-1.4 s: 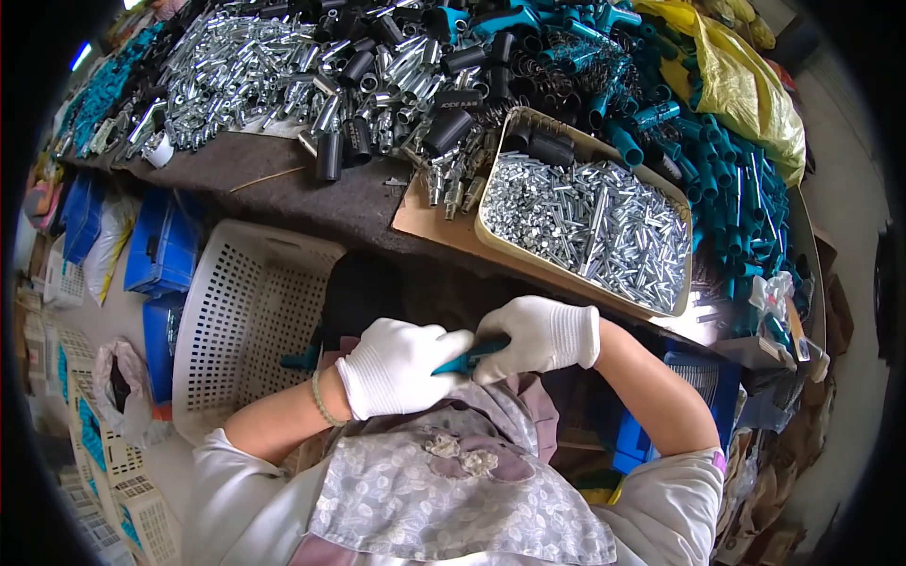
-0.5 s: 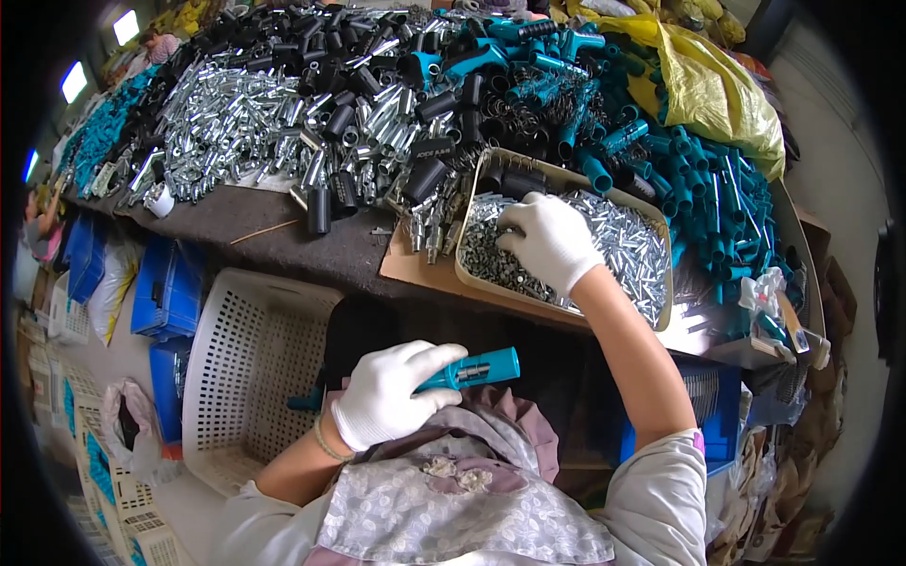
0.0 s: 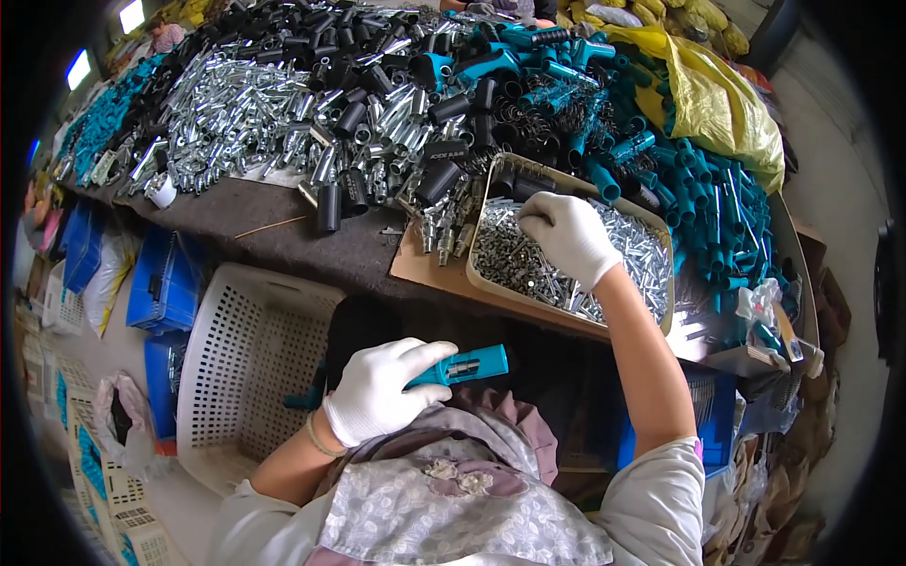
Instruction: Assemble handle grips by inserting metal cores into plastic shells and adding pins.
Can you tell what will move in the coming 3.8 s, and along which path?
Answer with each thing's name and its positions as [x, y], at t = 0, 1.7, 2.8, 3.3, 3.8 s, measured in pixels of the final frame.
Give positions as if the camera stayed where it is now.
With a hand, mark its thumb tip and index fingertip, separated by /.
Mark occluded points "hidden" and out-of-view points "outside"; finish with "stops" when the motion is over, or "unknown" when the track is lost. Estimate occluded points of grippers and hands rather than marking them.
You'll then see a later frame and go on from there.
teal plastic shell with metal core: [453, 369] [458, 382] [446, 369] [458, 362] [452, 348]
left hand: [442, 395]/[447, 351] [451, 396]/[474, 331] [446, 397]/[455, 319] [441, 387]/[454, 352] [445, 379]/[443, 332]
right hand: [523, 222]/[522, 218] [478, 380]/[476, 357] [481, 374]/[477, 345] [501, 243]/[508, 239] [494, 243]/[503, 230]

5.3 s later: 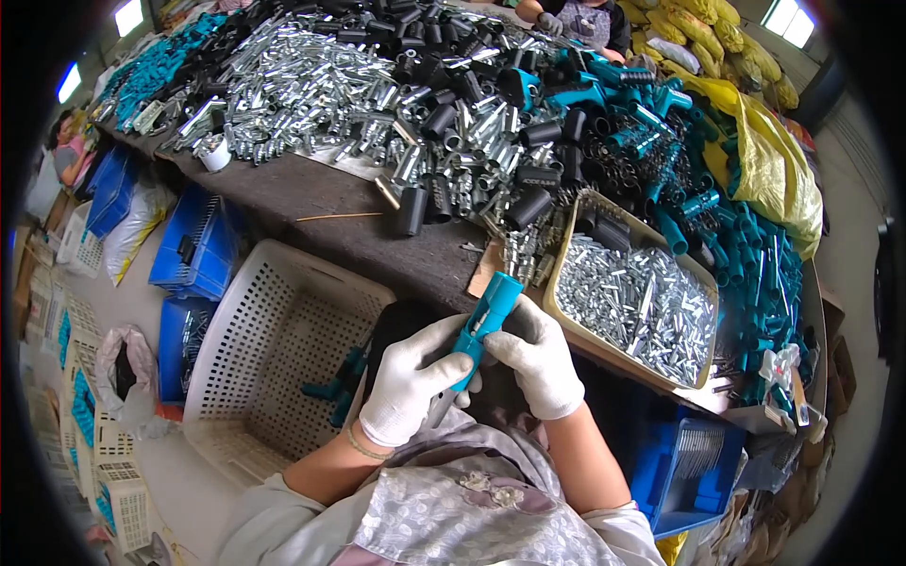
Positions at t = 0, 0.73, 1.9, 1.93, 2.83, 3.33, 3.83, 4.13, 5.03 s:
teal plastic shell with metal core: [474, 334] [374, 318] [542, 395] [538, 390] [541, 454] [584, 425] [580, 419] [583, 418] [538, 404]
black grip sleeve: [411, 211] [417, 201] [658, 331] [650, 335] [586, 411] [572, 433] [569, 428] [571, 429] [568, 395]
left hand: [473, 361]/[477, 323] [348, 319]/[380, 311] [535, 403]/[541, 382] [534, 400]/[539, 378] [584, 431]/[572, 395] [581, 461]/[565, 413] [577, 461]/[563, 409] [577, 457]/[567, 405] [564, 429]/[574, 368]
right hand: [492, 332]/[489, 309] [414, 212]/[424, 195] [685, 339]/[668, 294] [669, 346]/[655, 304] [581, 423]/[599, 380] [721, 357]/[719, 355] [702, 343]/[713, 351] [734, 341]/[729, 346] [624, 368]/[604, 328]

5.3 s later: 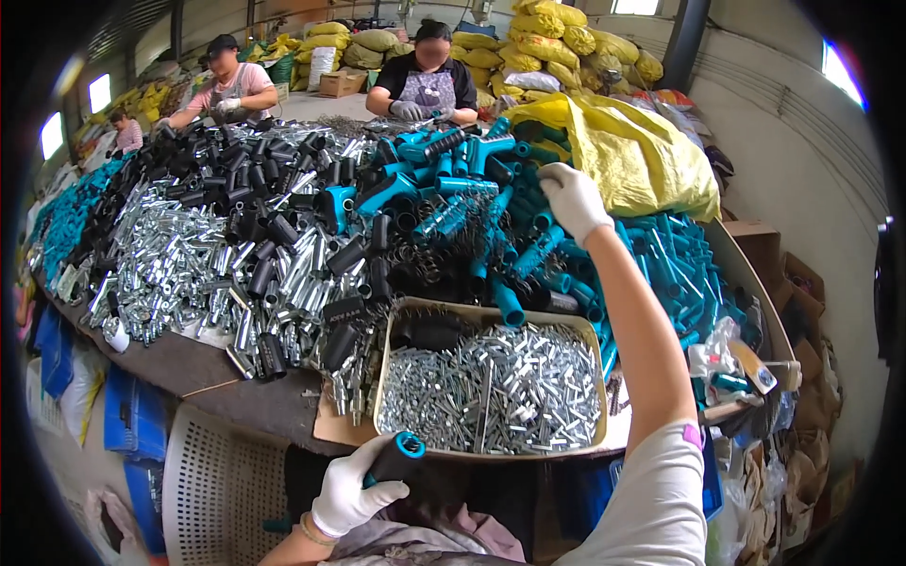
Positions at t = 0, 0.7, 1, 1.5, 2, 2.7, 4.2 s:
teal plastic shell with metal core: [405, 447] [356, 441] [367, 432] [376, 538] [363, 543] [353, 543] [340, 560]
black grip sleeve: [392, 461] [353, 453] [360, 448] [405, 523] [396, 536] [392, 545] [366, 559]
metal coil spring: [412, 444] [362, 426] [376, 413] [447, 501] hidden hidden hidden
teal pistol-grip handle: hidden [510, 166] [541, 153] [512, 445] [493, 540] [471, 513] outside
left hand: [411, 491]/[392, 442] [362, 471]/[364, 432] [370, 474]/[375, 437] [419, 549]/[404, 496] outside/[396, 518] outside/[397, 534] [354, 537]/[355, 524]
right hand: [538, 186]/[536, 176] [510, 184]/[521, 184] [534, 180]/[538, 185] [545, 439]/[500, 424] [477, 525]/[443, 504] [453, 549]/[423, 538] [440, 541]/[417, 518]

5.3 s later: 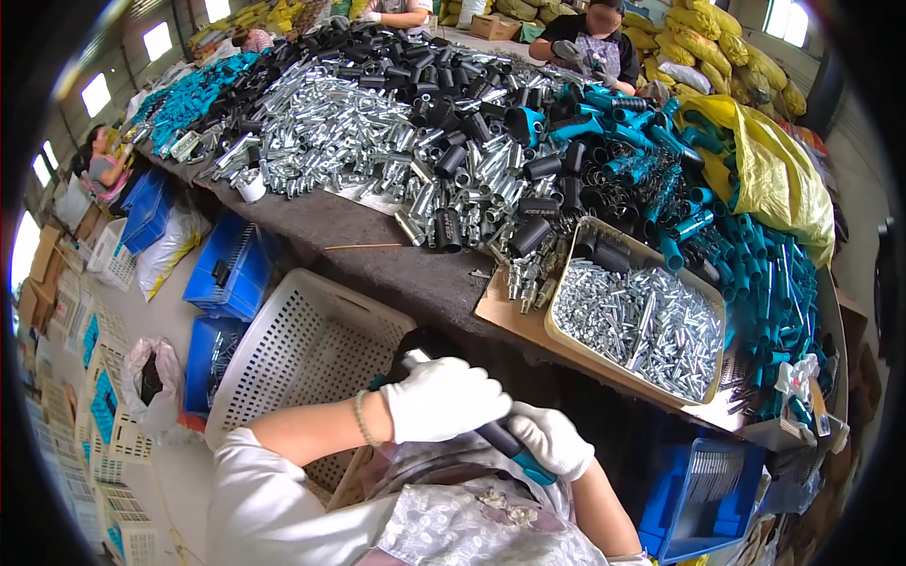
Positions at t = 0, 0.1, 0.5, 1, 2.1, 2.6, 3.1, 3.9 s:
teal plastic shell with metal core: [477, 420] [508, 407] [536, 404] [522, 414] [510, 411] [518, 444] [531, 435] [537, 434]
black grip sleeve: [498, 437] [515, 436] [529, 449] [522, 452] hidden hidden hidden hidden
teal pistol-grip handle: [534, 466] [529, 473] [525, 476] [522, 477] [579, 448] [562, 488] [597, 449] [614, 454]
silver metal fitting: hidden hidden hidden hidden [447, 330] [493, 405] [490, 405] [490, 392]
left hand: [483, 414]/[489, 405] [500, 383]/[512, 367] [438, 249]/[438, 215] [430, 235]/[434, 221] [455, 328]/[449, 313] [488, 410]/[496, 393] [484, 412]/[504, 400] [475, 412]/[493, 409]
right hand: [509, 422]/[504, 415] [509, 420]/[493, 409] [519, 424]/[513, 410] [503, 431]/[501, 415] [496, 422]/[508, 376] [513, 437]/[496, 425] [516, 439]/[510, 420] [518, 440]/[517, 418]

